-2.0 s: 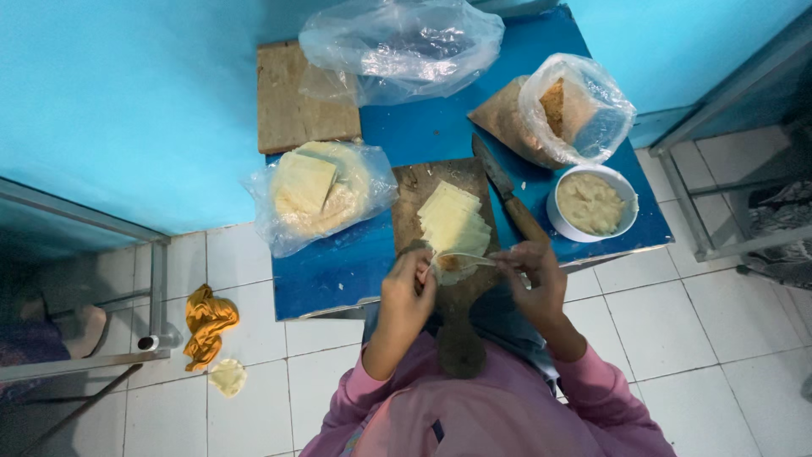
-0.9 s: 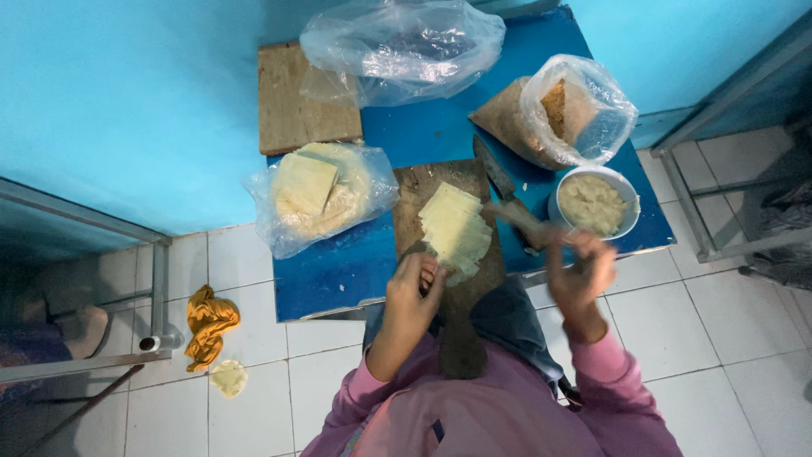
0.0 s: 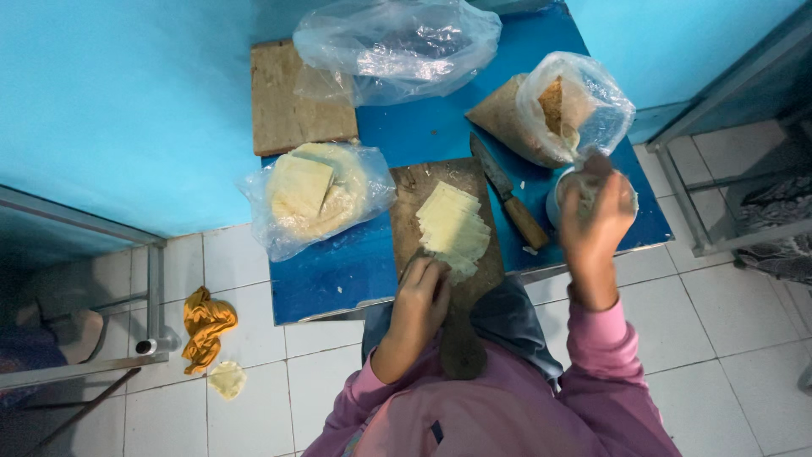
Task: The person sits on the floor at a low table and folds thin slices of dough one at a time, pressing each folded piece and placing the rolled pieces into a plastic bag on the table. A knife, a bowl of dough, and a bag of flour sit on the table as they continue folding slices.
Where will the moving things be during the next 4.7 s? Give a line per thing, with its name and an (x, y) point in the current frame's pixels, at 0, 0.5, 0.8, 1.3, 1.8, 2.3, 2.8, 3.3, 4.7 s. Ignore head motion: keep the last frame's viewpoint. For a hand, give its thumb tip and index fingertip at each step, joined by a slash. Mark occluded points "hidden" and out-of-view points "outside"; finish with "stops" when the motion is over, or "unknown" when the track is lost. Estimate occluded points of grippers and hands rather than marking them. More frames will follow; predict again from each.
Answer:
left hand: (446, 281)/(446, 270) (446, 284)/(444, 267) (446, 283)/(448, 270) (447, 282)/(449, 269) (444, 279)/(442, 258) (442, 287)/(445, 270) (442, 281)/(443, 271) (439, 274)/(444, 268) (438, 264)/(439, 262)
right hand: (576, 182)/(588, 162) (473, 271)/(484, 237) (475, 269)/(482, 236) (473, 273)/(482, 239) (456, 277)/(464, 252) (464, 289)/(459, 258) (458, 282)/(458, 248) (458, 269)/(454, 239) (454, 266)/(444, 235)

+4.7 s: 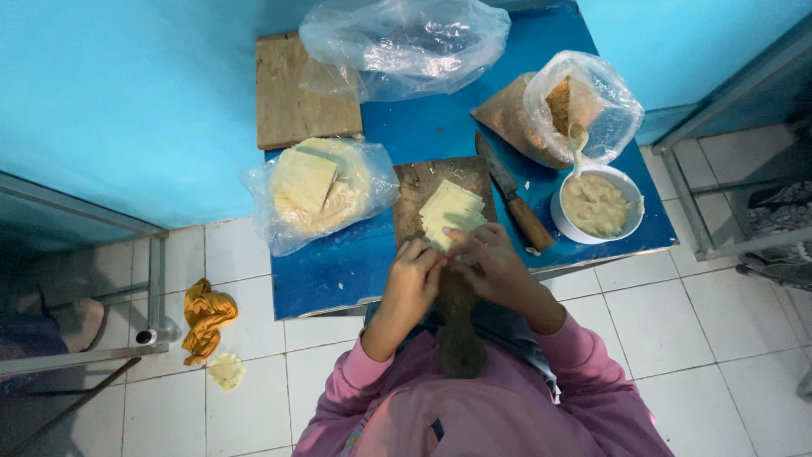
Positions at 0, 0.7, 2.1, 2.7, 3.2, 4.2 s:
thin dough wrapper: (447, 254) (447, 248) (464, 225) (459, 250) (442, 251) (433, 255)
left hand: (440, 263)/(441, 261) (439, 259)/(439, 254) (451, 251)/(438, 215) (457, 262)/(463, 246) (441, 257)/(441, 242) (432, 263)/(429, 249)
right hand: (456, 265)/(446, 234) (452, 259)/(444, 233) (476, 234)/(487, 188) (471, 255)/(472, 206) (459, 279)/(456, 243) (456, 284)/(448, 265)

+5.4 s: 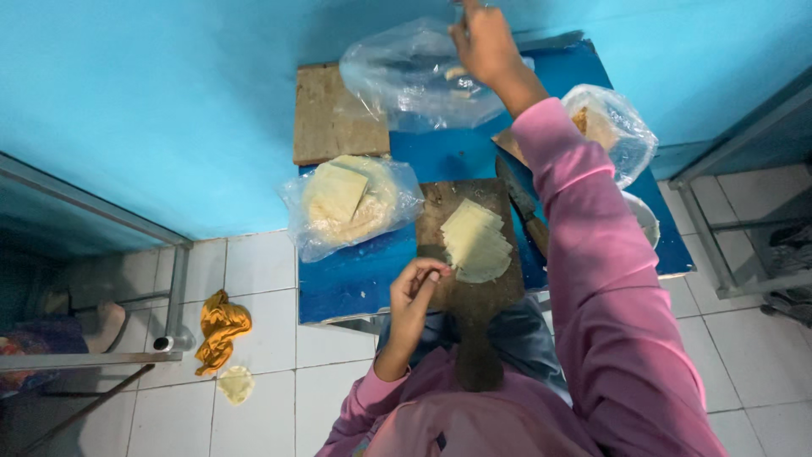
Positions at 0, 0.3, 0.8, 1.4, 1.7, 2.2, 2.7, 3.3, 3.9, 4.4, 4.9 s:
pale plastic spoon: (594, 171) (594, 171) (594, 171) hidden hidden hidden (603, 145) (605, 142) (572, 214) (490, 286) (492, 284)
thin dough wrapper: (472, 215) (477, 201) (472, 203) (445, 63) (474, 122) stops
thin dough wrapper: (482, 260) (482, 260) (482, 260) (482, 260) (482, 260) (482, 260) (482, 260) (477, 291) stops
left hand: (436, 274)/(442, 268) (445, 274)/(450, 270) (459, 276)/(458, 269) (459, 278)/(459, 270) (463, 281)/(454, 266) (467, 273)/(453, 265) (470, 274)/(457, 264) (460, 292)/(457, 258) (459, 290)/(449, 259) (454, 291)/(449, 260) (469, 286)/(452, 257)

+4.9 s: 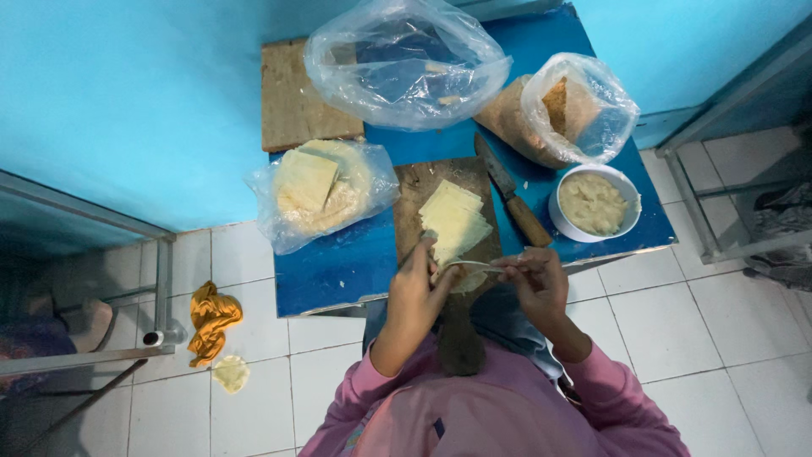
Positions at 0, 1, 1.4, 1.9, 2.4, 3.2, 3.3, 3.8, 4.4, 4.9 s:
pale plastic spoon: (476, 265) (577, 130) stops
left hand: (452, 269)/(433, 241) (440, 286)/(434, 248) (437, 287)/(430, 247) (437, 286)/(430, 246) (437, 283)/(431, 255) (451, 288)/(452, 276) (452, 288)/(453, 276) (451, 291)/(455, 278) (450, 289)/(451, 273) (449, 298)/(449, 283)
right hand: (511, 268)/(523, 258) (587, 143)/(607, 103) (457, 288)/(456, 246) (458, 285)/(456, 246) (481, 283)/(494, 242) (480, 278)/(494, 237) (481, 279)/(492, 238) (476, 280)/(485, 242) (460, 290)/(469, 270) (470, 295)/(457, 279)

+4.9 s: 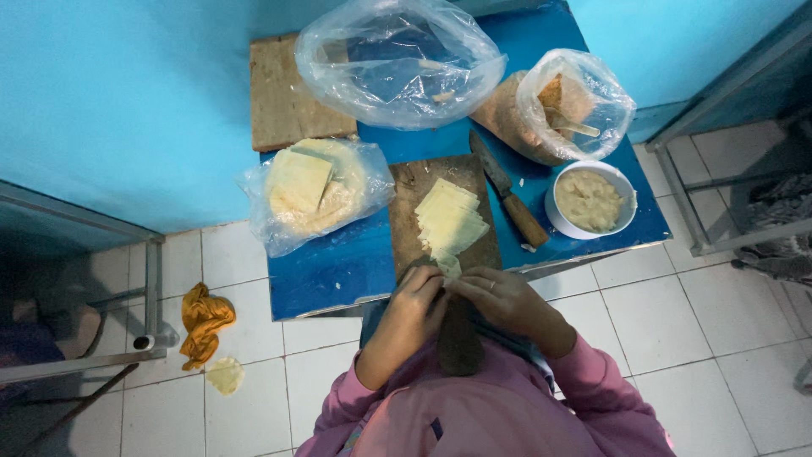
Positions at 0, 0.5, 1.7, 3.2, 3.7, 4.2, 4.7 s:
thin dough wrapper: (449, 269) (449, 267) (446, 262) (434, 252) (447, 249) (466, 119) hidden
left hand: (447, 297)/(447, 283) (442, 292)/(448, 277) (444, 281)/(445, 272) (433, 254)/(423, 227) (456, 265)/(444, 229) (442, 261)/(430, 234) (441, 249)/(424, 240)
right hand: (467, 294)/(454, 278) (463, 293)/(460, 266) (457, 277)/(448, 248) (455, 265)/(444, 246) (469, 255)/(467, 217) (485, 130)/(477, 95) (579, 145)/(596, 133)

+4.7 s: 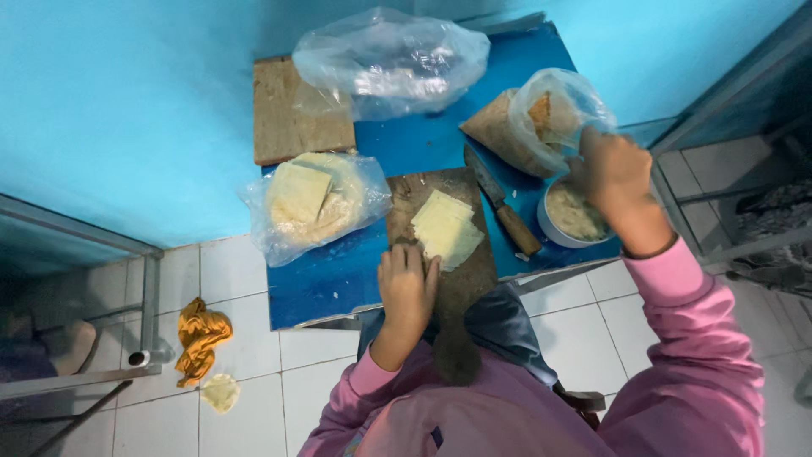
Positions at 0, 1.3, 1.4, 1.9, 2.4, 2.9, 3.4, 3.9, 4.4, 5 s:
pale plastic spoon: (566, 136) (590, 137) (577, 157) (467, 258) (459, 272) (458, 271) (458, 268) (567, 171) (570, 147) (570, 147)
thin dough wrapper: (455, 248) (459, 262) (457, 269) (440, 268) (443, 280) stops
left hand: (438, 259)/(421, 251) (443, 275)/(450, 255) (437, 280)/(447, 261) (419, 273)/(419, 255) (421, 281)/(420, 264) (421, 280)/(419, 261) (429, 280)/(422, 259) (434, 292)/(427, 257) (431, 287)/(426, 256) (424, 291)/(419, 274)
right hand: (569, 158)/(585, 147) (631, 133)/(646, 113) (623, 155)/(636, 135) (503, 251)/(507, 234) (496, 277)/(504, 262) (498, 278)/(507, 268) (497, 277)/(506, 266) (617, 184)/(631, 177) (515, 235)/(533, 206) (459, 287)/(463, 258)

